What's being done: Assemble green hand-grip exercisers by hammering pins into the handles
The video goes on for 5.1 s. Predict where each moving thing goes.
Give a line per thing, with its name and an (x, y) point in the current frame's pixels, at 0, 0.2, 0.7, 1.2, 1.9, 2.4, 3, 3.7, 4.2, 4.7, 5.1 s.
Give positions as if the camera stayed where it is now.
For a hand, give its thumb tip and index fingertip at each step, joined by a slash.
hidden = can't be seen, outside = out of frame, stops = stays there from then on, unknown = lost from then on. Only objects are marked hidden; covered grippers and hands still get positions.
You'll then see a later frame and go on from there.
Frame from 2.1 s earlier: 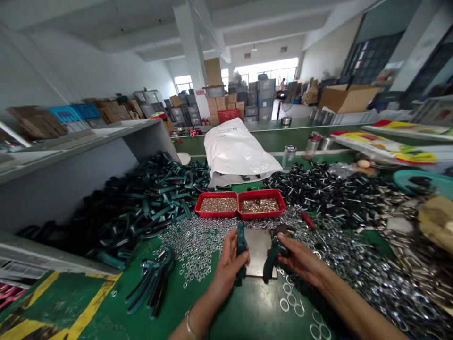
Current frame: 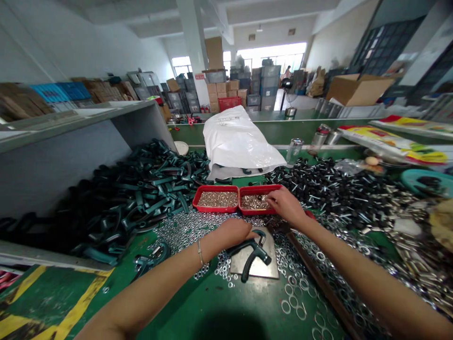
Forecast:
green gripper handle with spring: (252, 260) (252, 260) (252, 260) (252, 260) (253, 257) (255, 255) (259, 253) (244, 254) (245, 251) stops
green hooked gripper handle: (246, 244) (244, 242) (244, 242) (254, 235) (256, 233) (254, 233) (254, 235) (260, 254) stops
claw hammer with wooden handle: (311, 267) (311, 267) (311, 267) (311, 267) hidden hidden (303, 240) (314, 271) stops
left hand: (256, 232)/(250, 230) (252, 204)/(251, 206) (251, 199)/(252, 200) (254, 226)/(256, 222) (257, 244)/(258, 242) (259, 248)/(258, 242) (258, 261)/(259, 241) (245, 249)/(244, 235) (246, 241)/(245, 230) (211, 197)/(213, 199) (218, 200)/(219, 200)
right hand: (265, 201)/(264, 204) (262, 199)/(264, 202) (260, 192)/(257, 194) (279, 233)/(280, 235) (264, 229)/(268, 232) (267, 234)/(267, 233) (289, 240)/(289, 240) (310, 222)/(317, 224) (313, 219)/(317, 220) (225, 199)/(228, 201) (225, 198)/(224, 199)

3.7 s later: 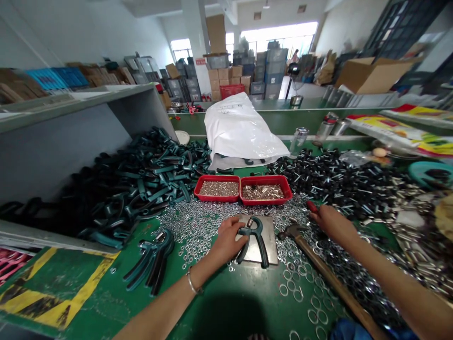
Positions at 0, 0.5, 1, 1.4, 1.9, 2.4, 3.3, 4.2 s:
left hand: (246, 237)/(246, 224) (247, 229)/(247, 219) (213, 187)/(215, 188) (220, 189)/(221, 190) (251, 224)/(249, 227) (254, 230)/(253, 229) (236, 217)/(236, 221) (255, 234)/(256, 235)
right hand: (313, 213)/(319, 216) (316, 210)/(320, 211) (228, 188)/(230, 191) (227, 187)/(227, 189) (253, 204)/(255, 205) (272, 232)/(276, 233) (255, 229)/(255, 232) (263, 233)/(262, 239)

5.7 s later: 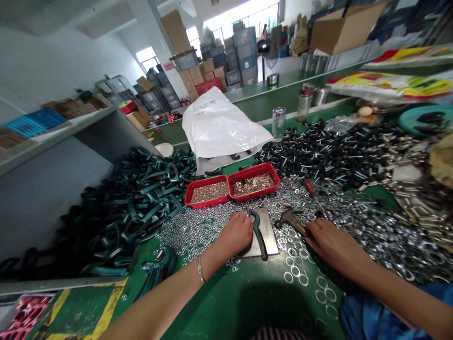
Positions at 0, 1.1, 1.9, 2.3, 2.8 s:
claw hammer with wooden handle: (311, 236) (276, 227) (295, 224) (286, 222) (273, 213)
left hand: (251, 228)/(249, 230) (222, 222)/(222, 218) (246, 210)/(247, 214) (249, 220)/(245, 213) (248, 230)/(242, 223)
right hand: (308, 236)/(310, 237) (269, 230)/(274, 234) (286, 223)/(290, 229) (282, 223)/(285, 231) (264, 210)/(270, 215)

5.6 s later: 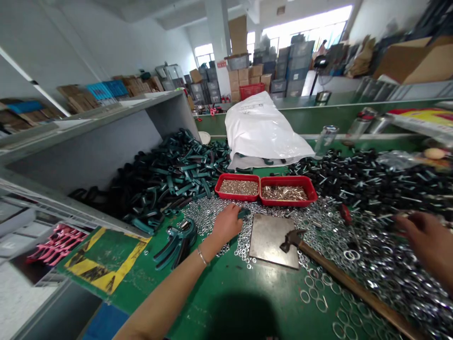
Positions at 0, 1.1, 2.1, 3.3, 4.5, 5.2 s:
green gripper handle with black grip: (243, 214) (272, 207) (275, 214) (270, 210) (266, 215) (257, 213)
left hand: (241, 221)/(245, 216) (279, 212)/(277, 212) (277, 218)/(279, 216) (273, 211)/(275, 207) (275, 214)/(275, 212) (266, 217)/(265, 205)
right hand: (383, 215)/(384, 221) (284, 206)/(285, 211) (285, 206)/(288, 214) (285, 201)/(285, 207) (288, 208)/(291, 215) (282, 209)/(282, 209)

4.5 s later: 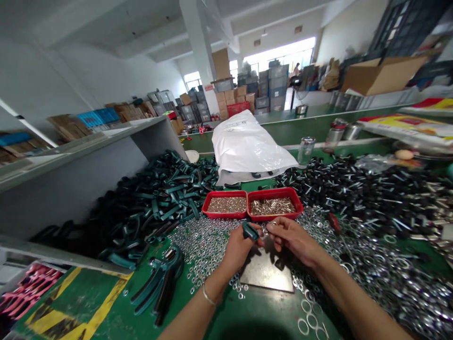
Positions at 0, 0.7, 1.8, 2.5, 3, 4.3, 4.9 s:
green gripper handle with black grip: (250, 233) (243, 233) (259, 252) (255, 242) (262, 242) (257, 244) (257, 246)
small steel spring: (266, 230) (268, 223) (253, 222) (246, 220) (253, 227) (250, 222) (247, 220)
left hand: (258, 232)/(260, 229) (251, 235)/(250, 222) (260, 227)/(262, 233) (254, 219)/(260, 225) (258, 225)/(264, 223) (258, 223)/(262, 226) (254, 222)/(260, 226)
right hand: (268, 224)/(274, 231) (265, 225)/(266, 225) (298, 220)/(295, 224) (318, 217)/(318, 221) (266, 227)/(267, 236) (375, 213)/(371, 214) (276, 241)/(276, 235)

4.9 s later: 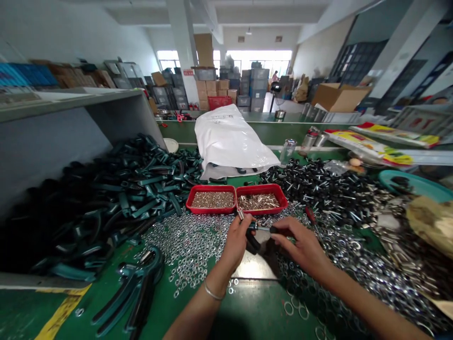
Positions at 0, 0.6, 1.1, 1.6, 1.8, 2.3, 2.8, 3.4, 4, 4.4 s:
claw hammer with wooden handle: (294, 263) (294, 263) (294, 263) (294, 263) (294, 263) (294, 263) (294, 263) (294, 263) (321, 255) (326, 292)
green gripper handle with black grip: (251, 240) (255, 239) (255, 235) (257, 235) (259, 234) (256, 236) (261, 258) (246, 253) stops
small steel spring: (241, 214) (250, 218) (250, 217) (254, 219) (256, 222) (252, 225) (255, 241) stops
black-knobbed adjusting screw: (269, 230) (268, 234) (263, 230) (263, 235) (263, 236) (260, 239) (265, 257) (258, 264) stops
left hand: (250, 216)/(255, 220) (257, 219)/(259, 221) (255, 220)/(256, 223) (258, 222)/(258, 225) (260, 223)/(261, 223) (258, 223)/(258, 224) (263, 241)/(262, 239) (259, 201)/(257, 202) (250, 201)/(252, 202) (311, 251)/(313, 249)
right hand: (273, 234)/(272, 227) (268, 238)/(266, 234) (263, 229)/(263, 249) (261, 239)/(263, 240) (263, 235)/(264, 253) (264, 237)/(265, 256) (271, 255)/(266, 265) (294, 285)/(290, 289) (298, 254)/(299, 255) (295, 264)/(296, 265)

